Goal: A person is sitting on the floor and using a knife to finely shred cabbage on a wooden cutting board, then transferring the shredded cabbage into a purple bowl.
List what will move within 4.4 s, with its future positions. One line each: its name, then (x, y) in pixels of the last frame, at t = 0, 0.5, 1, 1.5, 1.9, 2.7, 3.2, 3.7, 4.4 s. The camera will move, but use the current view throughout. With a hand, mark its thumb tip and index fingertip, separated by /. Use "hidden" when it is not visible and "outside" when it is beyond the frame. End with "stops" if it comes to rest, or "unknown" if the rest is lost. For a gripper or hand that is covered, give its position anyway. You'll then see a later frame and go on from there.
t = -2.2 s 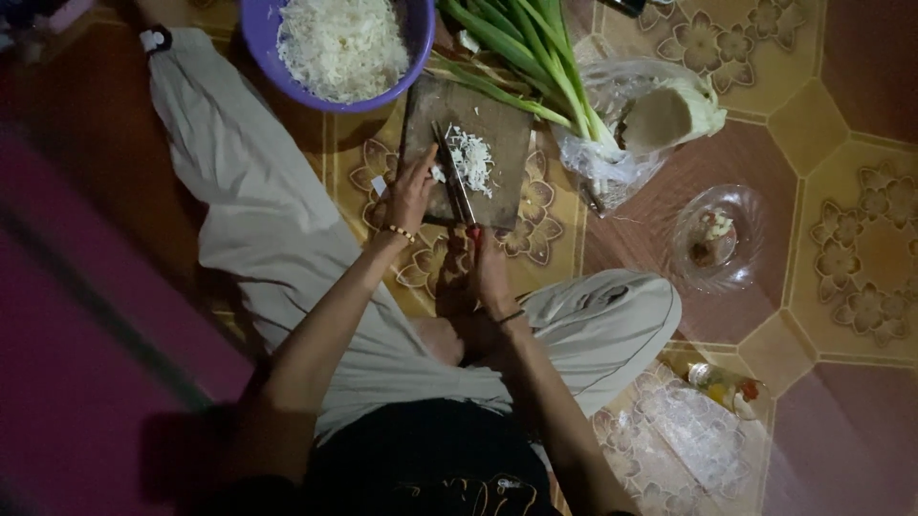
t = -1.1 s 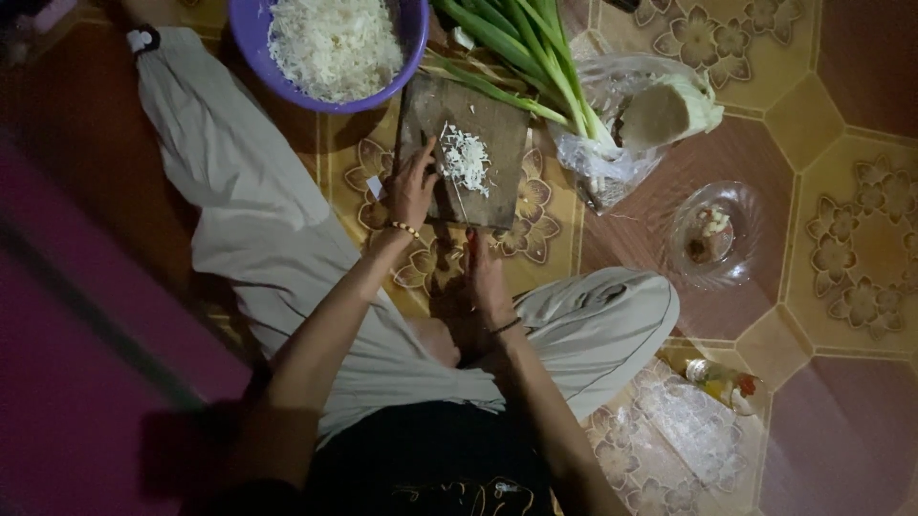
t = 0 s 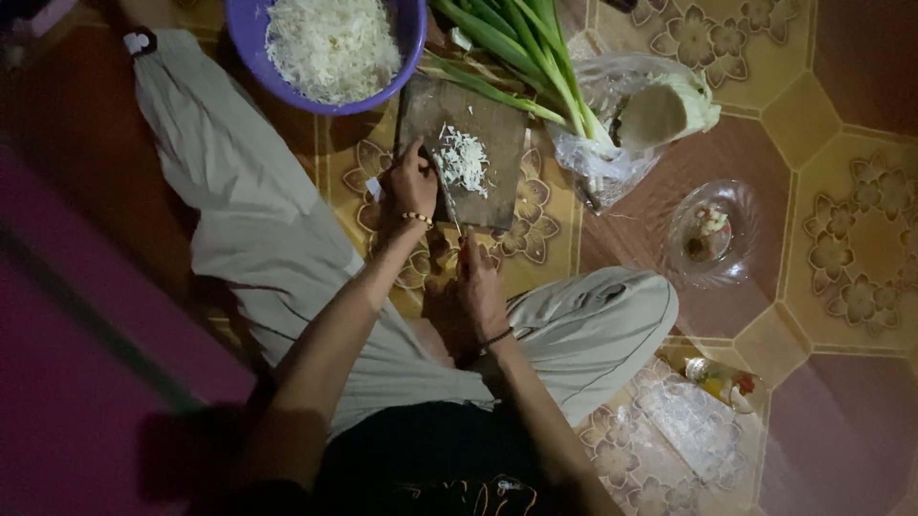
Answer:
red-handled kitchen knife: (450, 205) (451, 199) (452, 198) (453, 202) (456, 200) (453, 215) (449, 223) (465, 216) (479, 209)
left hand: (428, 170)/(417, 138) (432, 168)/(424, 138) (432, 168)/(427, 142) (429, 165)/(423, 138) (429, 167)/(416, 138) (423, 173)/(412, 166) (419, 183)/(415, 159) (388, 194)/(374, 173) (414, 168)/(407, 139)
right hand: (459, 264)/(467, 231) (460, 245)/(465, 224) (464, 253)/(469, 224) (463, 256)/(469, 228) (465, 251)/(472, 223) (459, 277)/(472, 238) (460, 271)/(465, 242) (469, 266)/(485, 236) (471, 259)/(497, 229)

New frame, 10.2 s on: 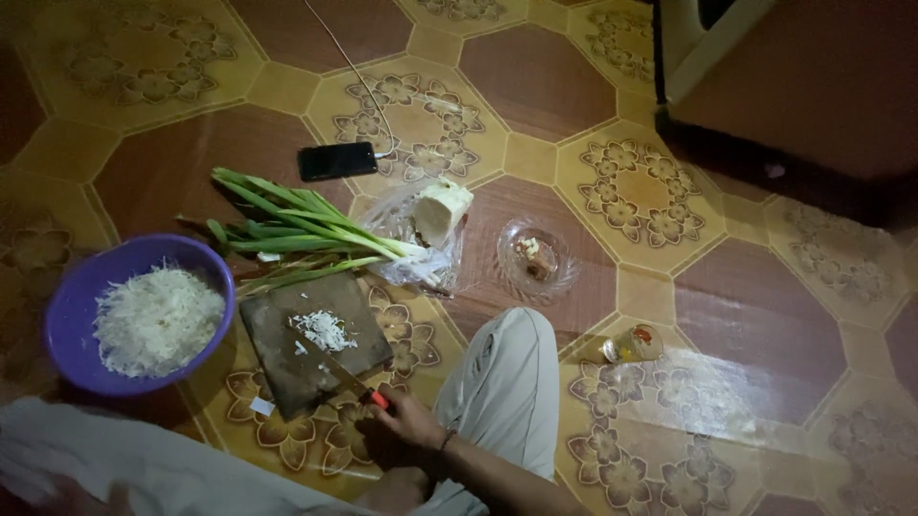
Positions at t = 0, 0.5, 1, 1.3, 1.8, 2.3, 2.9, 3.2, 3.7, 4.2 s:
red-handled kitchen knife: (349, 377) (349, 378) (356, 373) (376, 339) (368, 356) (344, 356) stops
right hand: (378, 411)/(379, 404) (377, 411)/(378, 404) (383, 408)/(384, 396) (387, 385)/(389, 370) (395, 399)/(394, 392) (374, 388)/(380, 383) (385, 387)/(382, 372) (391, 394)/(382, 372) (375, 387)/(381, 382) (386, 391)/(380, 371)

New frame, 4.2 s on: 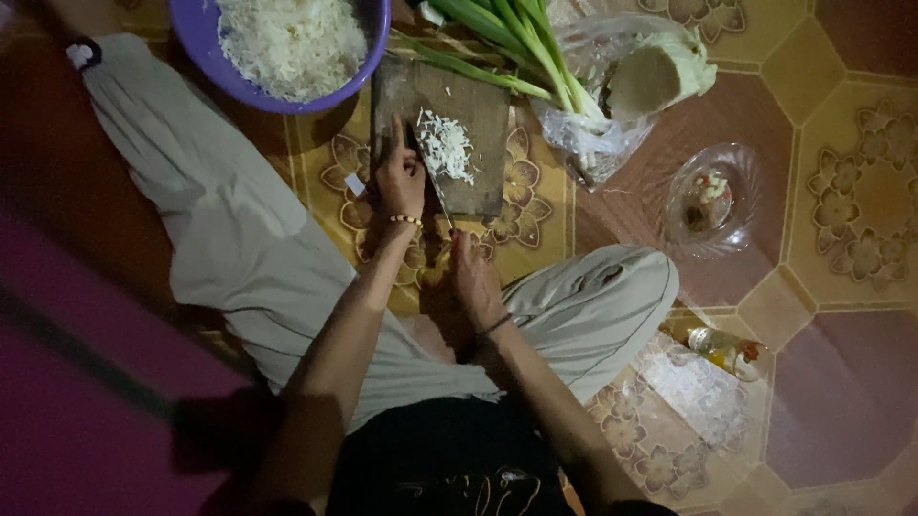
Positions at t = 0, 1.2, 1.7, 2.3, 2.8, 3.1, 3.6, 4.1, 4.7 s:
red-handled kitchen knife: (442, 205) (445, 204) (445, 205) (479, 198) (477, 191) (487, 164) (486, 181) (451, 183) (422, 133)
small pile of shredded cabbage: (445, 146) (445, 146) (445, 146) (439, 144) (440, 152) (441, 153) (447, 150) (446, 144) (417, 87)
left hand: (414, 163)/(392, 116) (412, 162)/(388, 114) (409, 157)/(378, 115) (413, 152)/(402, 113) (428, 151)/(431, 110) (406, 144)/(410, 108) (440, 131)/(427, 95) (444, 140)/(442, 110) (404, 85)/(396, 48)
right hand: (462, 259)/(467, 236) (468, 261)/(464, 243) (466, 263)/(465, 250) (479, 244)/(487, 237) (484, 233)/(500, 223) (515, 208)/(513, 200) (487, 231)/(499, 203) (453, 224)/(462, 196) (435, 194)/(445, 158)

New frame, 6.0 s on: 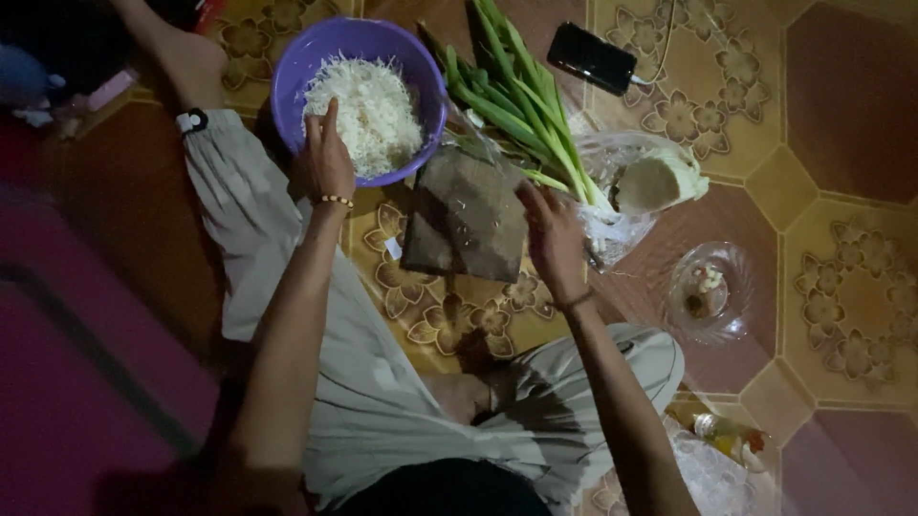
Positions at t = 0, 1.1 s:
red-handled kitchen knife: (509, 168) (526, 266)
left hand: (332, 126)/(331, 99) (377, 149)/(373, 112)
right hand: (526, 215)/(514, 184) (550, 307)/(547, 287)

